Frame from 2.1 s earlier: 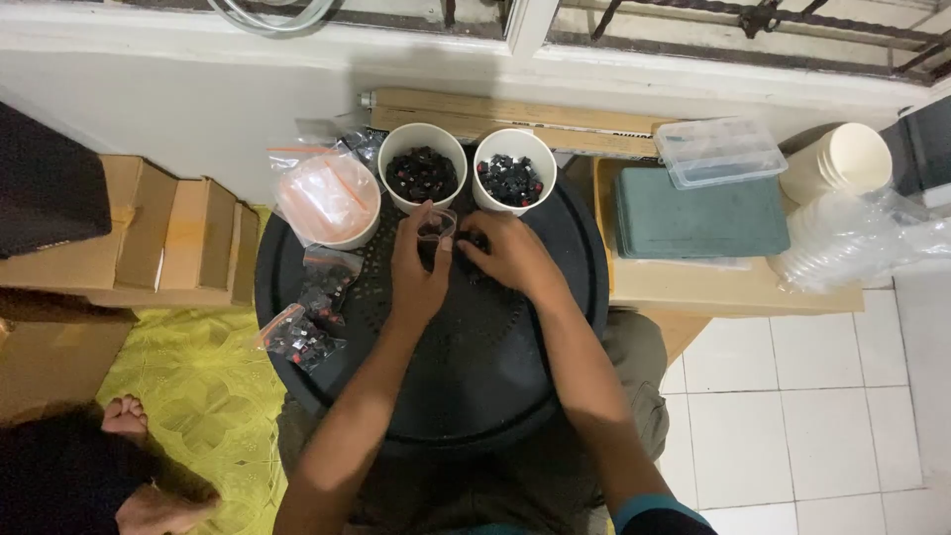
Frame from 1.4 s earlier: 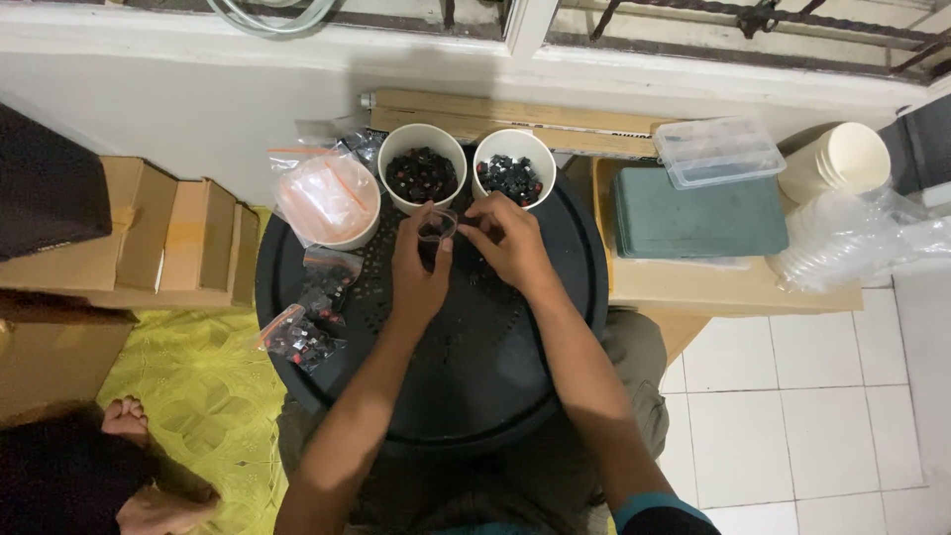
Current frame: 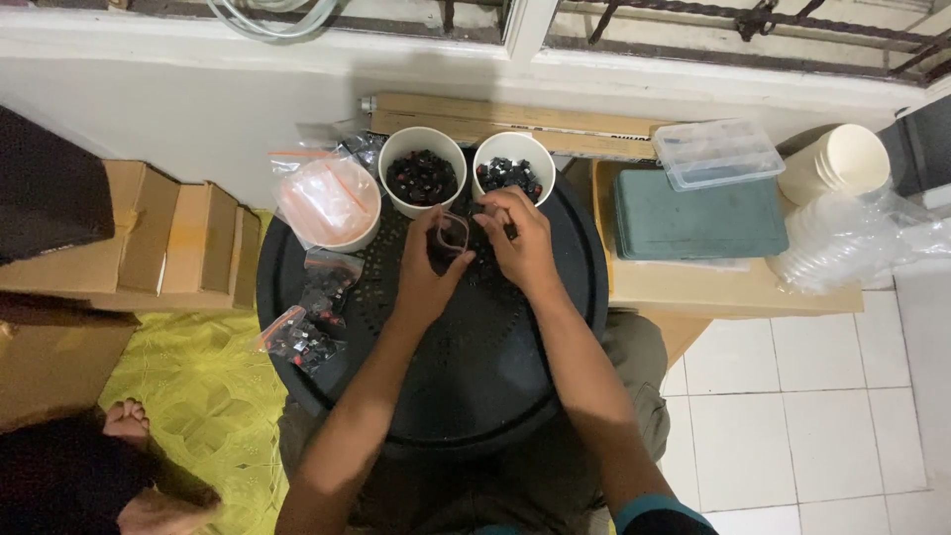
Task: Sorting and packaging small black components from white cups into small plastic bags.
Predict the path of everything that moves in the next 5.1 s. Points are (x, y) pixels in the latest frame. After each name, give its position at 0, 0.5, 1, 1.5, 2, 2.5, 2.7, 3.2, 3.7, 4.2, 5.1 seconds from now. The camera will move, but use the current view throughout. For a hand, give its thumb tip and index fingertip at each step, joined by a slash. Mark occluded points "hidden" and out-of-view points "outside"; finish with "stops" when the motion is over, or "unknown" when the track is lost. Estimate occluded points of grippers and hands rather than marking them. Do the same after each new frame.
small black component: (477, 210) (484, 208) (481, 211) (482, 211) (472, 214) (456, 222) (451, 226) hidden hidden hidden hidden
left hand: (472, 251)/(439, 206) (475, 255)/(439, 203) (473, 249)/(440, 199) (474, 254)/(441, 200) (475, 254)/(444, 202) (473, 252)/(442, 200) (474, 254)/(443, 200) (469, 250)/(447, 203) (464, 248)/(452, 230) (459, 242)/(459, 226) (445, 238)/(457, 208)
right hand: (480, 210)/(479, 198) (489, 209)/(488, 199) (487, 212)/(487, 204) (483, 212)/(484, 202) (478, 212)/(468, 208) (465, 223)/(458, 218) (462, 227)/(453, 224) (456, 245)/(455, 247) (449, 249)/(449, 242) (458, 231)/(450, 236) (478, 231)/(456, 233)

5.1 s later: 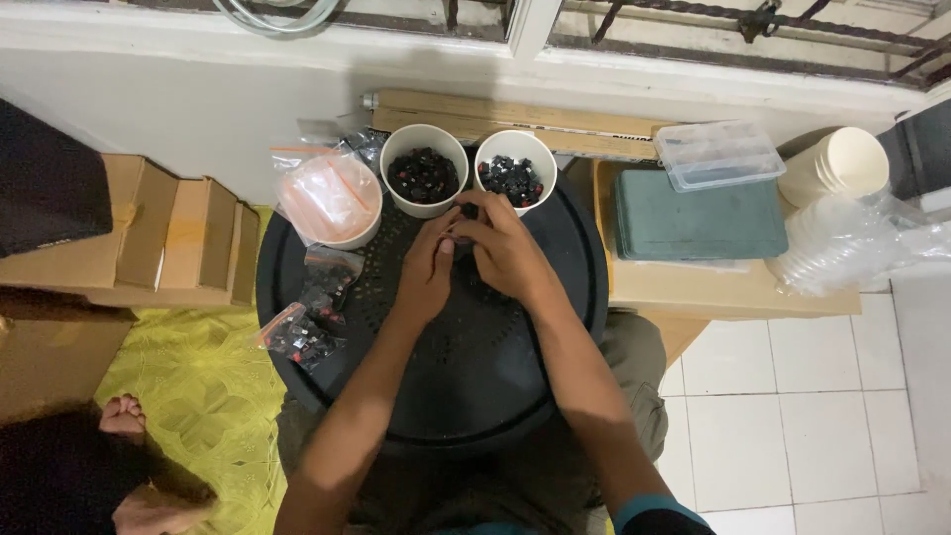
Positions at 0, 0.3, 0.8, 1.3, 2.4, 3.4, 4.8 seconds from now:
left hand: (445, 237)/(457, 207) (443, 235)/(458, 205) (439, 235)/(457, 206) (436, 237)/(452, 202) (420, 230)/(436, 199) (432, 233)/(452, 205) (429, 232)/(447, 201)
right hand: (479, 231)/(456, 233) (483, 227)/(465, 229) (466, 246)/(453, 239) (448, 254)/(445, 235) (473, 242)/(462, 241) (469, 244)/(466, 252) (465, 247)/(457, 242)

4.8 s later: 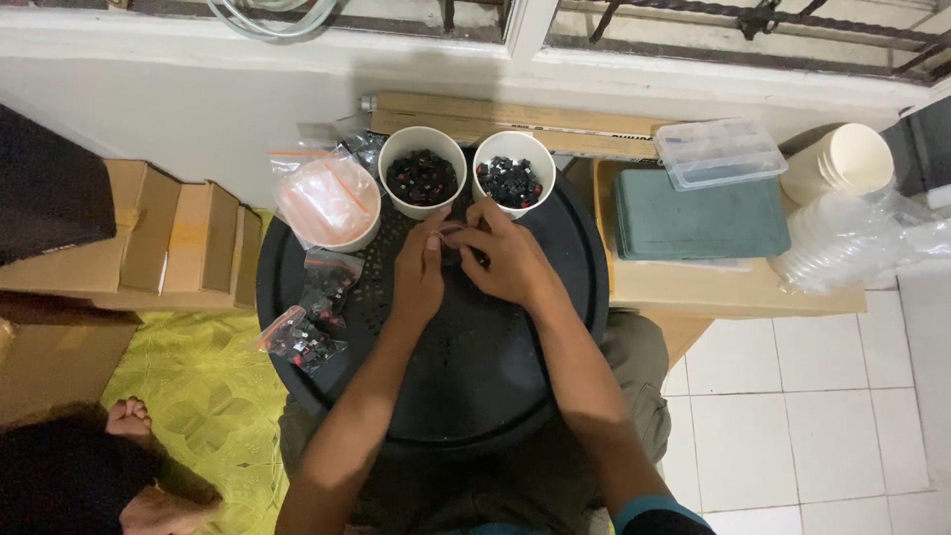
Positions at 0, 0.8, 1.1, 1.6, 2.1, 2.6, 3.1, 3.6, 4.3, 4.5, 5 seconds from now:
small clear zip bag: (450, 239) (453, 250) (448, 248) (426, 235) (429, 234) (430, 234) (440, 236) (445, 237) stops
small black component: hidden hidden hidden hidden (471, 243) (466, 221) (471, 214) (479, 211) (466, 218) (458, 224) (454, 230)
left hand: (428, 234)/(445, 203) (474, 264)/(464, 213) (470, 254)/(461, 222) (438, 236)/(431, 208) (440, 237)/(429, 210) (443, 234)/(434, 205) (457, 242)/(441, 209) (461, 245)/(444, 210) (468, 246)/(452, 210) stops
right hand: (463, 248)/(455, 244) (475, 232)/(465, 249) (479, 227)/(461, 231) (474, 251)/(473, 241) (474, 250)/(468, 238) (475, 222)/(462, 209) (476, 219)/(472, 203) (485, 215)/(479, 204) (478, 215)/(469, 205) (471, 220)/(462, 213) (480, 219)/(467, 221)

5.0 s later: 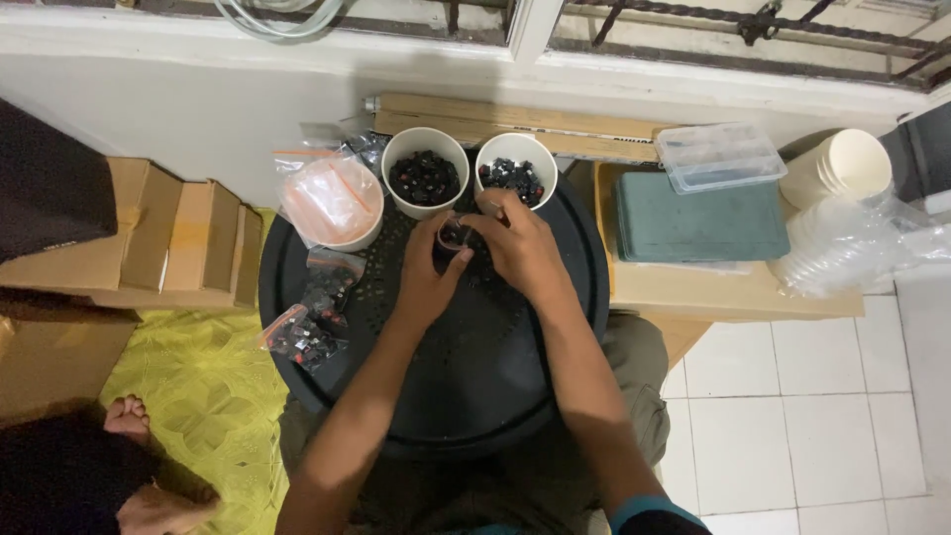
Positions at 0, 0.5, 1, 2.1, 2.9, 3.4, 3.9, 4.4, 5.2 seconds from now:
small black component: hidden hidden hidden (460, 245) (469, 224) (471, 225) (475, 213) stops
left hand: (470, 247)/(451, 210) (470, 247)/(453, 209) (447, 236)/(443, 205) (445, 237)/(440, 204) (450, 241)/(443, 205) (460, 244)/(445, 206) stops
right hand: (482, 220)/(468, 221) (475, 232)/(457, 231) (479, 259)/(477, 246) (463, 250)/(461, 244) (470, 226)/(478, 218) (475, 228)/(485, 221) (475, 216)/(476, 206) stops

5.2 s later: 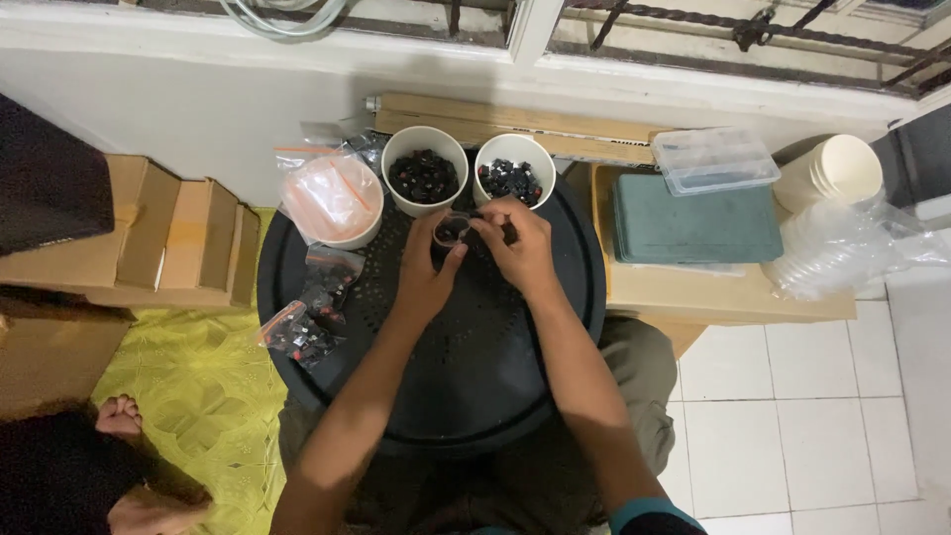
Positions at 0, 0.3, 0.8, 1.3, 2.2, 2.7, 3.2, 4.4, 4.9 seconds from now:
small black component: (473, 215) (468, 216) (464, 220) (455, 228) hidden hidden hidden hidden hidden
right hand: (478, 216)/(482, 209) (474, 215)/(471, 209) (474, 218)/(469, 210) (459, 232)/(458, 227) (454, 244)/(451, 233) (458, 237)/(451, 233) (455, 234)/(447, 229) (473, 236)/(459, 234) (476, 224)/(462, 222)

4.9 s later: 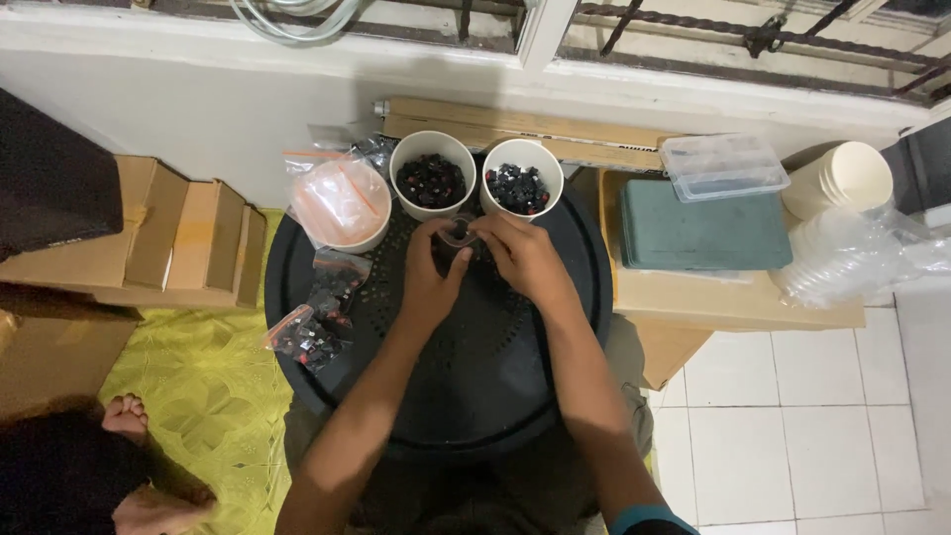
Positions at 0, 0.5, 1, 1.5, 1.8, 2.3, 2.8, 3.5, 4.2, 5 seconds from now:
small black component: hidden hidden hidden (488, 253) (486, 248) (479, 223) (489, 214) (493, 220) (476, 224) (463, 238)
left hand: (468, 245)/(450, 222) (466, 251)/(422, 211) (465, 248)/(432, 224) (467, 245)/(433, 226) (469, 246)/(436, 225) (471, 245)/(442, 222) (481, 255)/(456, 223) (487, 262)/(464, 224) stops
right hand: (482, 229)/(468, 228) (463, 235)/(457, 228) (469, 235)/(461, 222) (488, 265)/(488, 240) (486, 258)/(486, 236) (478, 230)/(480, 217) (489, 220)/(491, 205) (494, 219)/(496, 215) (486, 224)/(479, 217) (470, 241)/(468, 234)

